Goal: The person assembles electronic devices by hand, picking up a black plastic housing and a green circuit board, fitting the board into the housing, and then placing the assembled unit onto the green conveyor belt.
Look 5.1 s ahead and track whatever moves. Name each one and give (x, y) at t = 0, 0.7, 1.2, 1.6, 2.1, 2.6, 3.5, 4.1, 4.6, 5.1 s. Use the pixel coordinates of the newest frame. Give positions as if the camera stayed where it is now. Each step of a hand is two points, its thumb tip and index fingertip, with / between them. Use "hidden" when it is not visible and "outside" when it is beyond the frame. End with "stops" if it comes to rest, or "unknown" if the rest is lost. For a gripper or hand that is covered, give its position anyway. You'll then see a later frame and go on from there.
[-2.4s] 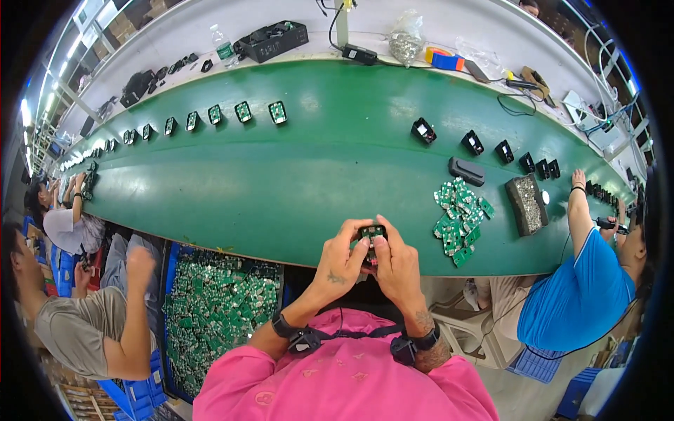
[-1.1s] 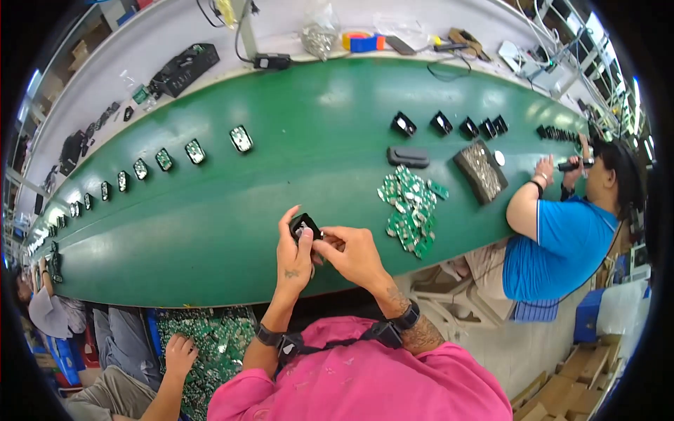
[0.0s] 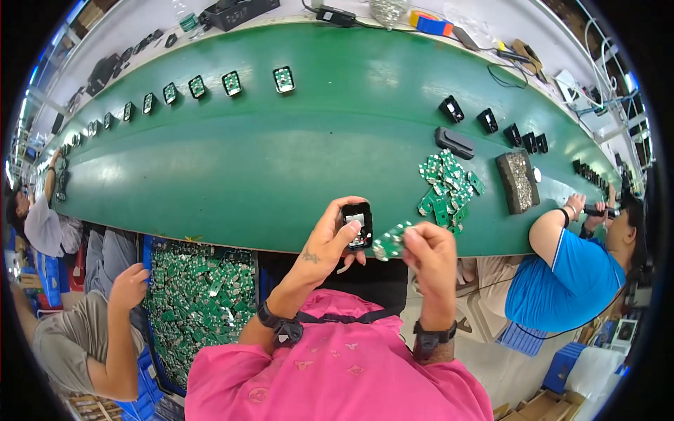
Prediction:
black plastic housing: (357, 224) (353, 214) (345, 207) (348, 208) (356, 213) (358, 214) (354, 209) (358, 216) (355, 217) (357, 225)
green circuit board: (393, 241) (367, 232) (362, 226) (359, 220) (364, 222) (368, 222) (362, 220) (365, 232) (369, 224) (380, 218)
left hand: (358, 224)/(361, 203) (354, 216)/(358, 197) (361, 234)/(353, 190) (358, 231)/(359, 196) (361, 231)/(360, 192) (367, 228)/(368, 194) (355, 227)/(359, 183) (355, 242)/(371, 188) (368, 237)/(370, 190) (373, 235)/(378, 193)
right hand: (408, 229)/(409, 243) (382, 223)/(384, 245) (373, 224)/(378, 245) (371, 217)/(379, 232) (367, 214)/(370, 214) (375, 225)/(373, 221) (377, 227)/(378, 228) (373, 240)/(377, 240) (379, 226)/(380, 229) (389, 219)/(386, 228)

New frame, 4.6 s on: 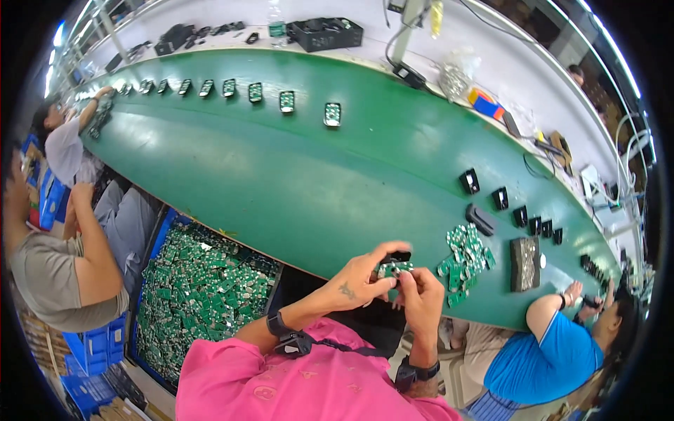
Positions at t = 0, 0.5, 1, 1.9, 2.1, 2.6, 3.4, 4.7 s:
black plastic housing: (395, 262) (394, 268) (397, 261) (387, 269) (388, 269) (386, 262) (363, 137) (341, 119)
black plastic housing: (470, 181) (470, 181) (470, 181) (470, 181) (470, 181) (470, 181) (470, 181) (404, 255)
green circuit board: (395, 270) (405, 268) (392, 274) (387, 271) (388, 271) (386, 262) (363, 137) (341, 119)
left hand: (393, 282)/(405, 242) (396, 281)/(411, 246) (379, 273)/(401, 245) (382, 260)/(390, 246) (384, 260)/(391, 247) (379, 252)/(386, 243) (359, 130)/(363, 127) (364, 254)/(365, 242)
right hand: (401, 275)/(401, 278) (413, 270)/(408, 277) (399, 267)/(400, 277) (391, 267)/(397, 255) (394, 264)/(400, 253) (394, 257)/(394, 240) (379, 248)/(384, 244) (404, 284)/(409, 277)

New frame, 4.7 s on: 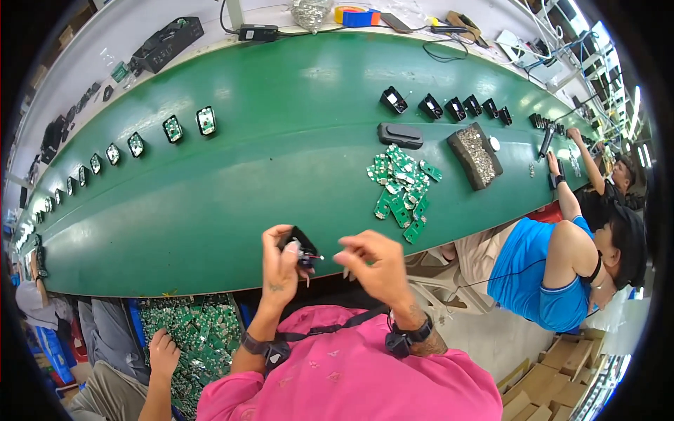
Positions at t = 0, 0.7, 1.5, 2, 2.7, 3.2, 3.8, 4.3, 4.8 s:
black plastic housing: (300, 248) (326, 268) (314, 249) (313, 248) (324, 247) (325, 248) (327, 245) (322, 251) (340, 247)
green circuit board: hidden hidden (372, 243) (332, 264) (325, 256) (333, 258) (335, 254) (331, 257) (348, 267)
left hand: (289, 242)/(287, 228) (297, 246)/(315, 239) (304, 233)/(322, 228) (304, 237)/(321, 229) (326, 261)/(322, 225) (323, 272)/(316, 220) (328, 268)/(317, 226) (335, 272)/(321, 228) (342, 257)/(345, 223)
right hand: (346, 252)/(348, 241) (393, 242)/(402, 229) (382, 244)/(385, 256) (343, 264)/(353, 269) (336, 258)/(332, 255) (342, 268)/(346, 266) (339, 263)/(343, 260) (342, 249)/(341, 250) (351, 253)/(356, 264)

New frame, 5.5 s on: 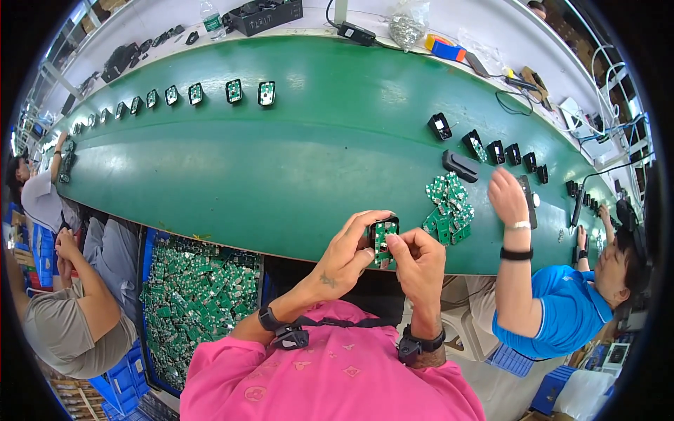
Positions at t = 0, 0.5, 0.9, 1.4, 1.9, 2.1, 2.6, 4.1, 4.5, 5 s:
black plastic housing: (384, 236) (379, 234) (380, 234) (373, 232) (327, 109) (314, 92) (308, 91) stops
black plastic housing: (440, 126) (440, 126) (440, 126) (440, 126) (440, 126) (440, 126) (445, 118) (400, 247) (406, 236) (412, 232)
green circuit board: (384, 243) (379, 237) (380, 236) (373, 233) (326, 109) (314, 92) (308, 91) stops
green circuit board: hidden hidden hidden hidden hidden hidden (443, 232) (406, 251) (395, 252) (387, 246)
left hand: (369, 248)/(384, 214) (373, 235)/(378, 212) (372, 231)/(376, 215) (366, 229)/(371, 216) (322, 107)/(326, 99) (310, 88)/(310, 78) (431, 136)/(413, 109) (383, 275)/(388, 233) (389, 271)/(395, 223) (392, 249)/(398, 220)
right hand: (388, 237)/(393, 247) (385, 232)/(392, 237) (388, 228)/(390, 214) (380, 225)/(379, 205) (374, 203)/(381, 192) (392, 214)/(397, 206) (438, 238)/(453, 232) (427, 242)/(420, 255) (413, 246)/(410, 256) (402, 249)/(395, 243)

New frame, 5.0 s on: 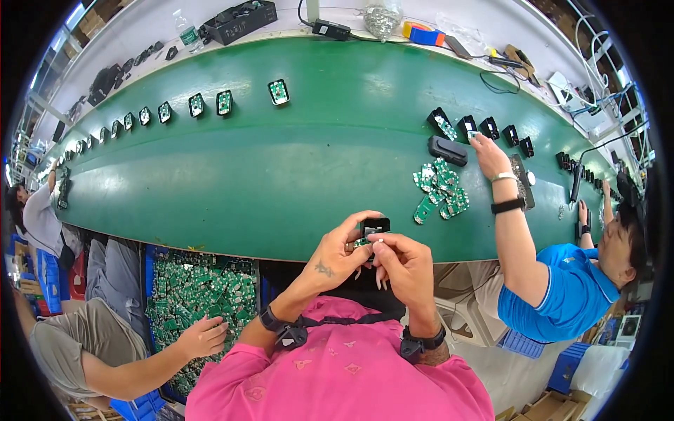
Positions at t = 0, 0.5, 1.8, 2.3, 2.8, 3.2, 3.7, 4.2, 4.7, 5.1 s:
green circuit board: (364, 243) (371, 233) (384, 247) (387, 247) (384, 233) (386, 239) (382, 255) (382, 241) (376, 245) (377, 235)
left hand: (370, 246)/(375, 215) (367, 240)/(370, 199) (376, 253)/(401, 204) (376, 254)/(403, 209) (376, 241)/(390, 204) (382, 253)/(382, 207) (386, 252)/(392, 213) (371, 243)/(379, 210) (365, 243)/(378, 210) (367, 240)/(372, 209)
right hand: (380, 245)/(372, 240) (386, 244)/(387, 244) (396, 254)/(398, 255) (395, 255)/(397, 256) (390, 244)/(397, 243) (396, 240)/(402, 245) (391, 246)/(391, 258) (390, 231)/(395, 243) (384, 236)/(391, 257) (382, 229)/(393, 239)

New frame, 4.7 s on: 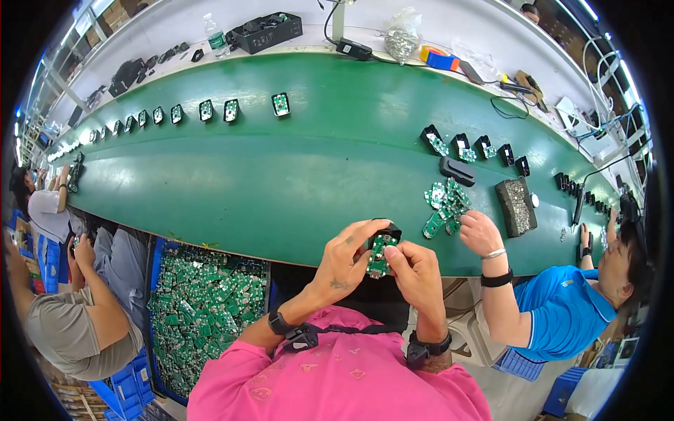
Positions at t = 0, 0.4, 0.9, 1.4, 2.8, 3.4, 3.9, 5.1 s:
black plastic housing: (432, 138) (432, 138) (432, 138) (432, 138) (432, 138) (428, 139) (418, 203) (441, 238)
green circuit board: (380, 256) (382, 246) (384, 244) (383, 242) hidden hidden hidden hidden
green circuit board: (438, 145) (438, 145) (438, 145) (438, 145) (438, 145) (431, 147) (418, 203) (471, 256)
left hand: (370, 253)/(385, 222) (373, 250)/(379, 221) (375, 244)/(383, 221) (375, 241)/(379, 219) (417, 160)/(421, 116) (417, 169)/(406, 129) (398, 217)/(401, 187) (401, 250)/(411, 201)
right hand: (389, 247)/(394, 267) (387, 241)/(397, 251) (388, 241)/(392, 229) (390, 238)/(390, 221) (421, 183)/(427, 175) (426, 162)/(424, 171) (411, 201)/(415, 208) (425, 248)/(426, 249)

